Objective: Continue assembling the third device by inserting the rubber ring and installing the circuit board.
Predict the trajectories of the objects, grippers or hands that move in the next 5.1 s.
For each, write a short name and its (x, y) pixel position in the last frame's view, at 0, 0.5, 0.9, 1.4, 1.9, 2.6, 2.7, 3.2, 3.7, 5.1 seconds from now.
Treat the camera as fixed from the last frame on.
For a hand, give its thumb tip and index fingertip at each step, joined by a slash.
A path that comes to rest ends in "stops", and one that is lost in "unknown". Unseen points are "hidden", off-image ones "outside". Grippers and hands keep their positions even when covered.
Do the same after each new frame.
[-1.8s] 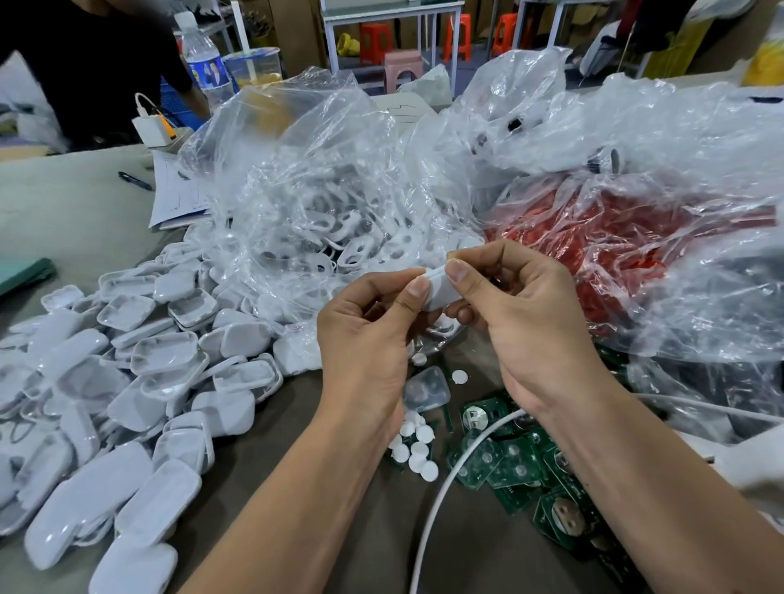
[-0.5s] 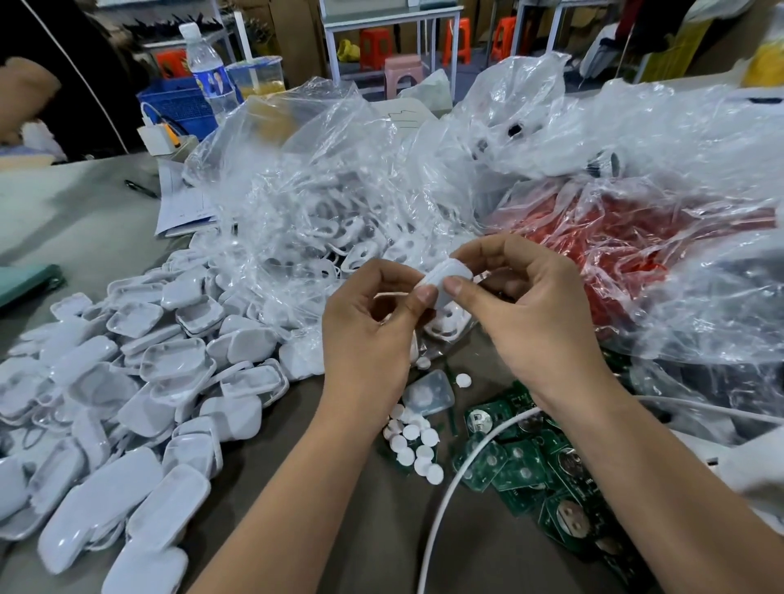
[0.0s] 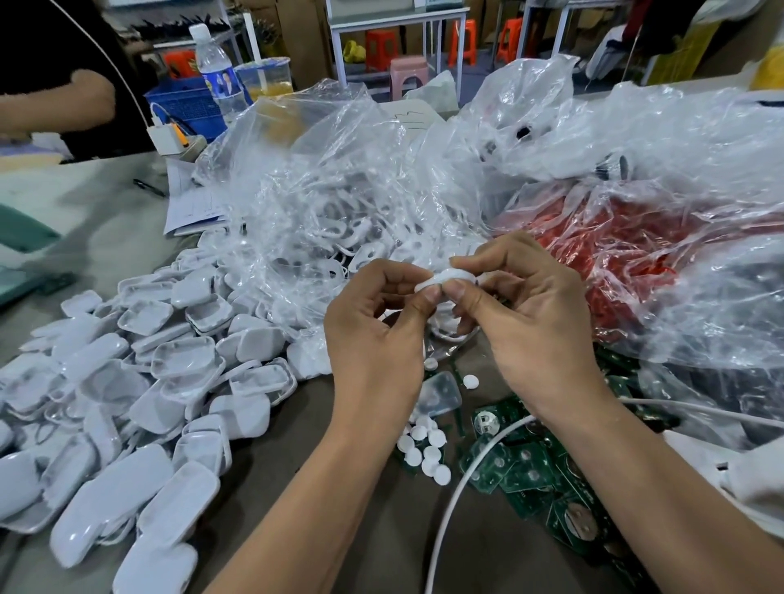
assembled white device with red-rimmed black window: (446, 280) (446, 277) (441, 282) (421, 281) (437, 292) (443, 296) (438, 294) (438, 291) (445, 303) (450, 303)
left hand: (436, 287)/(431, 286) (433, 283)/(426, 286) (440, 298)/(424, 290) (406, 288)/(392, 254) (421, 281)/(425, 286) (432, 298)/(442, 299) (427, 296)/(438, 295) (428, 292)/(433, 288) (423, 286)/(434, 292) (426, 278)/(447, 298)
right hand: (442, 286)/(454, 274) (449, 279)/(462, 268) (446, 283)/(466, 288) (460, 289)/(444, 276) (453, 285)/(447, 285) (439, 301)/(440, 293) (441, 297)/(439, 289) (466, 274)/(440, 285) (457, 278)/(447, 285) (457, 267)/(440, 295)

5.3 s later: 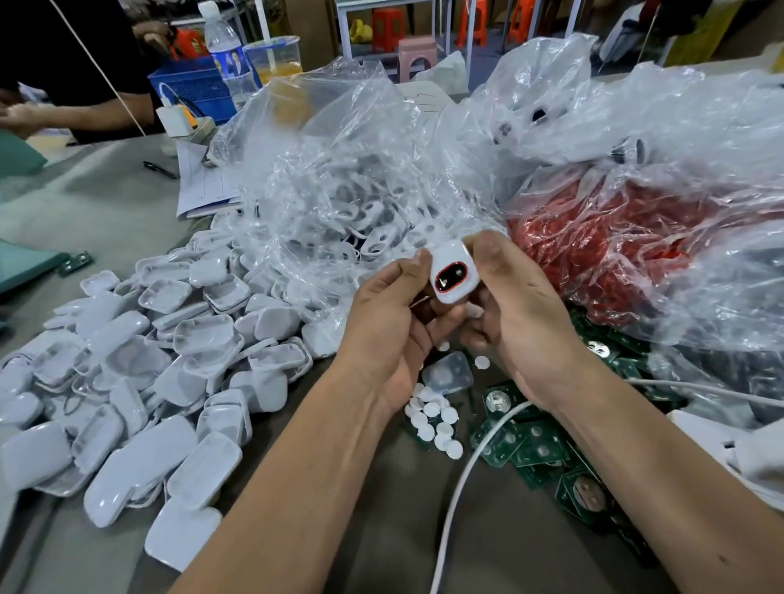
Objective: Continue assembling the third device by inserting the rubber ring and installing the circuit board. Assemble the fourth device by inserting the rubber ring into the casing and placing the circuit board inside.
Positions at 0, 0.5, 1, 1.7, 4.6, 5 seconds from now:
assembled white device with red-rimmed black window: (452, 272) (467, 270) (465, 265) (454, 273) (540, 112) hidden
clear plastic bag of finished devices: (538, 97) (538, 97) (538, 97) (538, 97) (564, 113) (537, 106)
left hand: (432, 255)/(452, 268) (448, 282)/(455, 283) (443, 279)/(444, 275) (430, 286)/(434, 281) (512, 103)/(507, 83) (468, 114)/(464, 127)
right hand: (469, 240)/(442, 262) (432, 302)/(451, 228) (440, 291)/(451, 223) (429, 303)/(445, 235) (585, 71)/(581, 77) (581, 28)/(560, 43)

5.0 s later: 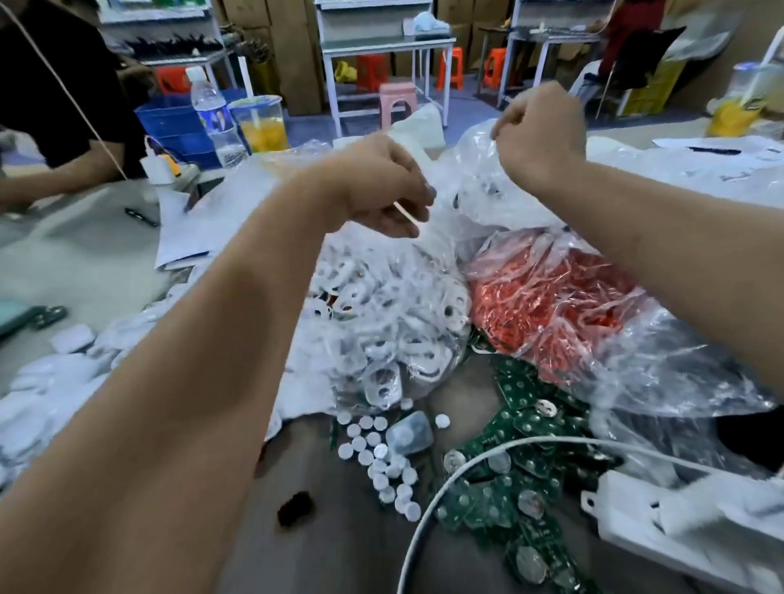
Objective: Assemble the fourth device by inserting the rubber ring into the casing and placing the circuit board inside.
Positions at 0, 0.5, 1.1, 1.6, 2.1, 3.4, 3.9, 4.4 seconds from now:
left hand: (425, 196)/(422, 207) (293, 320)/(291, 316) (257, 275)/(267, 267) (336, 301)/(348, 310) (358, 299)/(389, 290) (578, 293)/(586, 295) (584, 276)/(586, 274) (517, 322)/(522, 320)
right hand: (522, 124)/(506, 132) (348, 319)/(344, 319) (334, 249)/(350, 256) (373, 351)/(378, 336) (385, 440)/(390, 430) (707, 418)/(718, 408) (671, 366)/(736, 369) (516, 183)/(496, 202)

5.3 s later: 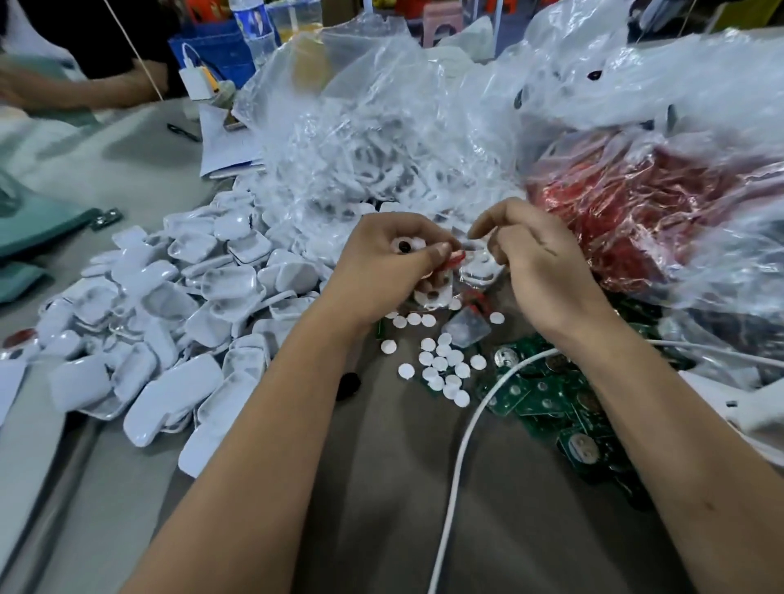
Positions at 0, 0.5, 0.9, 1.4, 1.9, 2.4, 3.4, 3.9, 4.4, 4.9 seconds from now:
white front casing with holes: (409, 249) (427, 246) (419, 241) (416, 224) (412, 222) (419, 238) (431, 242) (441, 234) (440, 241) (462, 241)
red rubber ring: (452, 260) (461, 242) (463, 226) (471, 215) (465, 218) (450, 230) (474, 224) (480, 221) (470, 227) (465, 230)
left hand: (439, 249)/(447, 254) (439, 228)/(452, 226) (441, 236)/(451, 225) (453, 234)/(457, 216) (443, 218)/(451, 214) (440, 226)/(448, 219) (432, 226)/(452, 215) (446, 205)/(454, 233) (425, 217)/(446, 234) (443, 238)/(461, 230)
right hand: (501, 227)/(471, 239) (470, 222)/(470, 237) (464, 225)/(472, 216) (476, 218)/(487, 216) (474, 216)/(479, 218) (455, 235)/(457, 221) (484, 217)/(492, 220) (491, 211)/(497, 214) (482, 221)/(489, 224) (473, 226)/(483, 224)

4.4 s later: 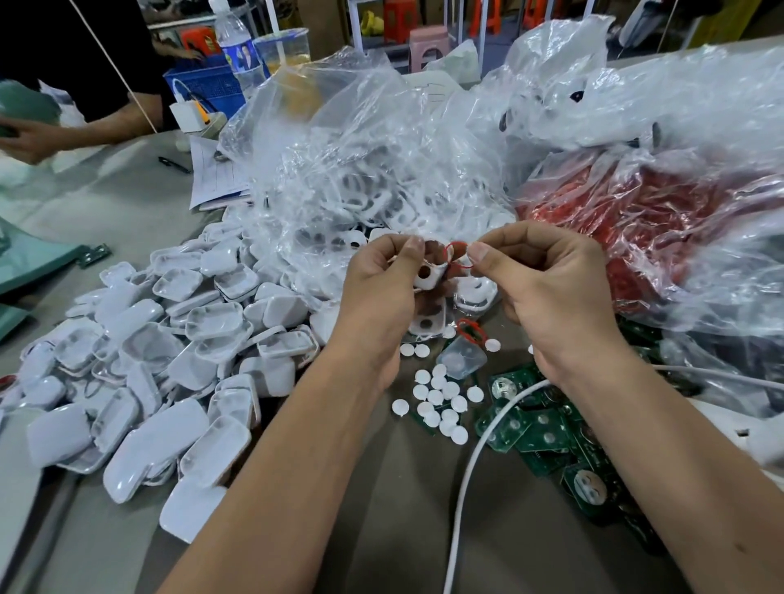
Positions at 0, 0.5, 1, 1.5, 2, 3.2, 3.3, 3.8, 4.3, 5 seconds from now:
white front casing with holes: (430, 268) (451, 267) (453, 266) (457, 262) (458, 257) (458, 251) (462, 244) (446, 237) (412, 253) (441, 264)
left hand: (414, 244)/(436, 261) (432, 264)/(450, 257) (432, 266)/(448, 256) (460, 257)/(469, 240) (461, 258)/(470, 237) (441, 246)/(462, 223) (449, 247)/(459, 240) (427, 235)/(440, 228) (440, 244)/(451, 255) (420, 257)/(452, 244)

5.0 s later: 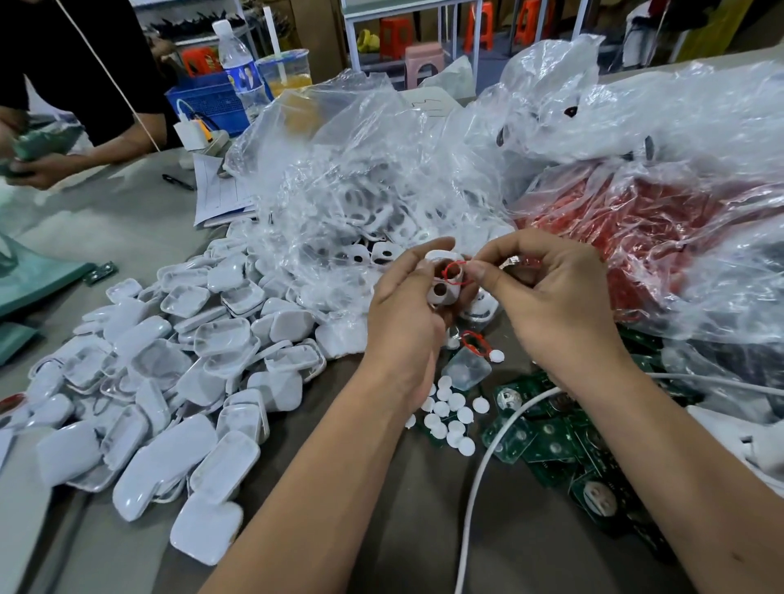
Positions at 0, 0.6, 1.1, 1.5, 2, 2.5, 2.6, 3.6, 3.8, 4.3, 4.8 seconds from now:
white front casing with holes: (443, 277) (457, 280) (460, 281) (458, 282) (458, 283) (436, 310) (432, 318) (440, 329) (438, 324) (440, 320) (430, 294)
red rubber ring: (453, 272) (461, 271) (465, 270) (461, 271) (457, 272) (442, 299) (438, 309) (450, 316) (444, 311) (444, 302) (446, 275)
left hand: (423, 271)/(454, 257) (437, 278)/(475, 257) (465, 279)/(471, 255) (463, 284)/(470, 265) (453, 278)/(474, 266) (429, 280)/(455, 292) (431, 286)/(455, 303) (439, 304)/(464, 316) (433, 310)/(458, 306) (433, 307)/(462, 306) (420, 296)/(448, 273)
right hand: (469, 267)/(474, 266) (473, 263)/(480, 266) (478, 261)/(485, 273) (473, 263)/(485, 272) (470, 267)/(484, 277) (448, 302)/(446, 294) (442, 314)/(441, 302) (444, 326)/(462, 297) (448, 320)/(455, 314) (444, 302)/(448, 310) (458, 280)/(457, 283)

